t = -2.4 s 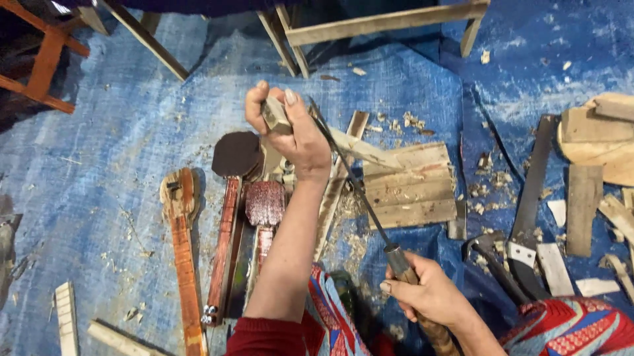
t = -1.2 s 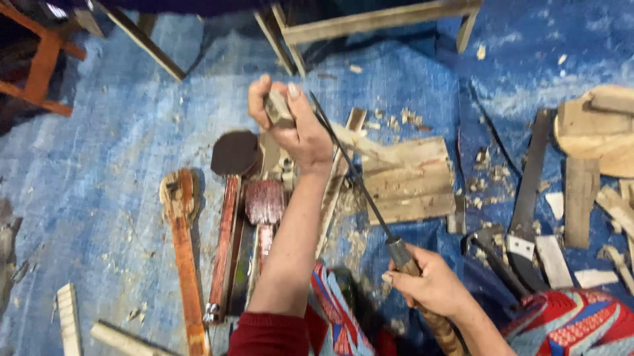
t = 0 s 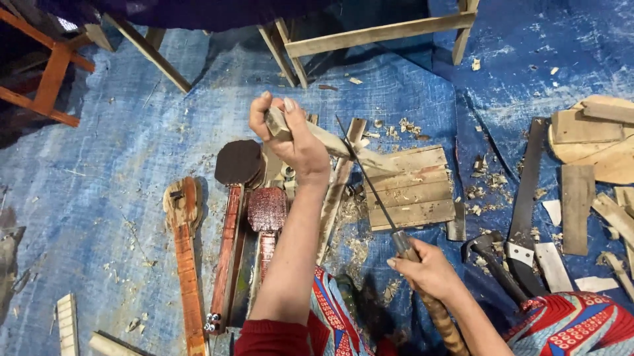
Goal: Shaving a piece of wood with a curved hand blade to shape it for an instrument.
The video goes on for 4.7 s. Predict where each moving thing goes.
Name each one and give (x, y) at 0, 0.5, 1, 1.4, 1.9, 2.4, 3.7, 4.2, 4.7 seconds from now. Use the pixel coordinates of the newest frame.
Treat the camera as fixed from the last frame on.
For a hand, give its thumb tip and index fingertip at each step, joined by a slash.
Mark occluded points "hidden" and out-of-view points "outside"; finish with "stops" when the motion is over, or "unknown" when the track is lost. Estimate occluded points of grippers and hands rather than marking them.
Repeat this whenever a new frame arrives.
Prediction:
curved blade with wooden handle: (396, 231) (396, 237) (395, 237) (393, 235) (396, 236) (387, 241) (391, 242) (393, 237) (400, 235)
left hand: (292, 106)/(268, 94) (296, 97)/(272, 87) (293, 103)/(271, 92) (286, 102)/(264, 93) (290, 100)/(267, 90) (287, 100)/(262, 90) (287, 104)/(263, 95) (279, 99)/(257, 92) (278, 102)/(258, 93)
right hand: (393, 264)/(403, 263) (391, 273)/(395, 266) (388, 272)/(396, 268) (389, 266)/(395, 262) (389, 270)/(397, 265) (388, 278)/(390, 271) (388, 274)/(396, 270) (390, 271)/(394, 268) (394, 262)/(399, 259)

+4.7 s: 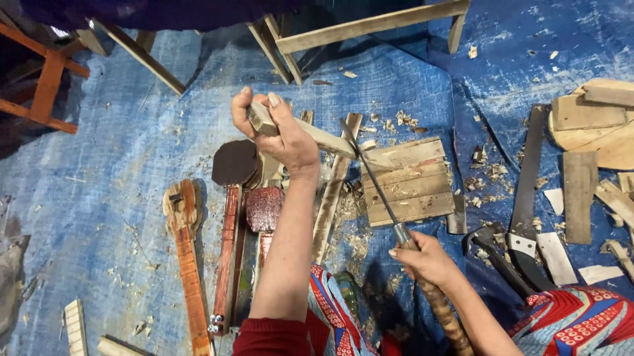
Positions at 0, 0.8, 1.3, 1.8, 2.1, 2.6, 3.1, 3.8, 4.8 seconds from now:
curved blade with wooden handle: (399, 227) (395, 230) (388, 237) (389, 238) (396, 231) (394, 230) (396, 229) (397, 227) (401, 222)
left hand: (266, 95)/(245, 86) (278, 98)/(250, 89) (280, 99)/(253, 91) (283, 97)/(256, 88) (278, 98)/(253, 91) (274, 99)/(248, 91) (276, 92)/(250, 86) (276, 96)/(249, 87) (291, 99)/(265, 88)
right hand: (394, 255)/(398, 251) (390, 266)/(392, 258) (389, 271)/(393, 265) (391, 276)/(397, 270) (393, 262)/(397, 256) (392, 259)/(394, 251) (393, 263)/(398, 260) (391, 256)/(398, 252) (400, 250)/(402, 249)

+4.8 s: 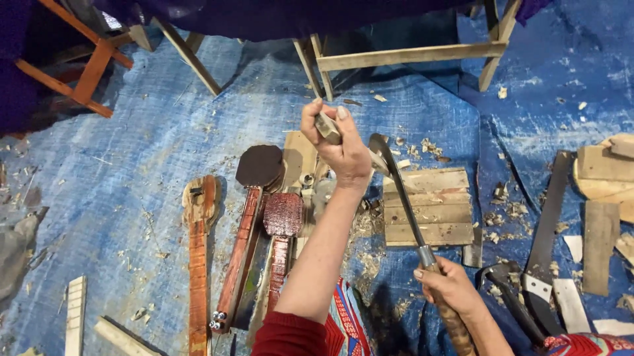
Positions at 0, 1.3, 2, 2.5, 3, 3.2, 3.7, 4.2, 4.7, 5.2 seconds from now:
curved blade with wooden handle: (422, 246) (422, 251) (422, 250) (421, 256) (414, 255) (424, 251) (409, 257) (424, 253) stops
left hand: (341, 113)/(320, 100) (329, 115)/(309, 101) (323, 112)/(304, 100) (324, 116)/(302, 100) (329, 115)/(306, 99) (320, 112)/(299, 99) (326, 106)/(302, 98) (329, 106)/(306, 98) (322, 108)/(298, 103) (323, 107)/(299, 99)
right hand: (418, 274)/(420, 273) (414, 280)/(417, 274) (415, 277)/(416, 271) (413, 286)/(415, 278) (412, 291)/(413, 282) (414, 279)/(417, 275) (410, 291)/(411, 284) (416, 278)/(419, 275) (417, 274)/(421, 272) (418, 274)/(422, 273)

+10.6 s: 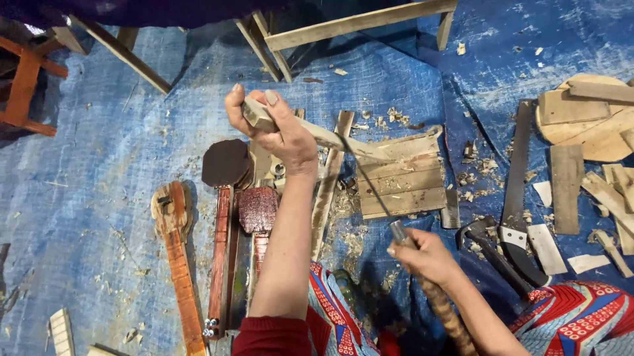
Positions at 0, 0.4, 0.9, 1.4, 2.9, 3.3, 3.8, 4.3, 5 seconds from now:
pale wooden stick: (318, 134) (317, 131) (335, 149) (333, 162) (336, 163) (343, 164) (331, 162) (337, 165) (332, 165)
curved blade with wooden handle: (397, 227) (408, 220) (411, 224) (426, 228) (377, 244) (386, 245) (391, 241) (383, 245) (380, 253)
left hand: (269, 94)/(237, 89) (270, 95)/(236, 86) (301, 113)/(254, 93) (291, 119)/(242, 101) (239, 124)/(255, 125) (249, 123)/(265, 126) (261, 114)/(269, 119) (261, 135)/(269, 132) (263, 140)/(271, 136)
right hand: (392, 252)/(396, 250) (404, 239)/(407, 240) (402, 231)/(409, 239) (412, 214)/(412, 214) (374, 275)/(377, 266) (380, 266)/(385, 257) (382, 263)/(388, 258) (378, 279)/(383, 269) (376, 292)/(381, 280)

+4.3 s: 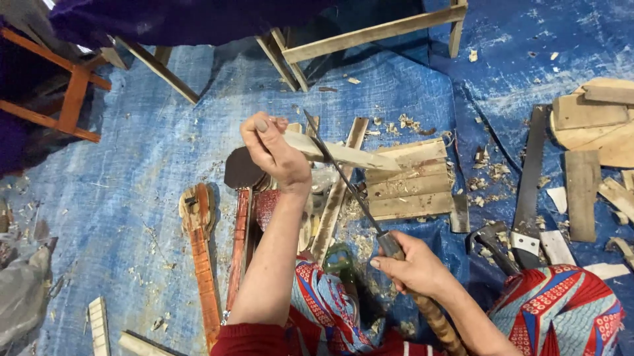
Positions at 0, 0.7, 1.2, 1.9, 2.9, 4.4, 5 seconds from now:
pale wooden stick: (332, 152) (327, 153) (326, 158) (323, 153) (321, 151) (318, 149) (323, 157)
curved blade with wooden handle: (381, 233) (378, 241) (374, 248) (377, 240) (383, 232) (390, 228) (396, 241)
left hand: (263, 125)/(271, 122) (265, 129)/(273, 127) (267, 135)/(275, 124) (261, 133)/(268, 123) (266, 128)/(272, 120) (268, 126)/(274, 117) (277, 133)/(285, 124)
right hand: (375, 265)/(381, 256) (373, 277)/(379, 266) (372, 281)/(377, 269) (375, 277)/(379, 266) (378, 262)/(383, 256) (385, 267)/(392, 262) (390, 280)/(399, 274)

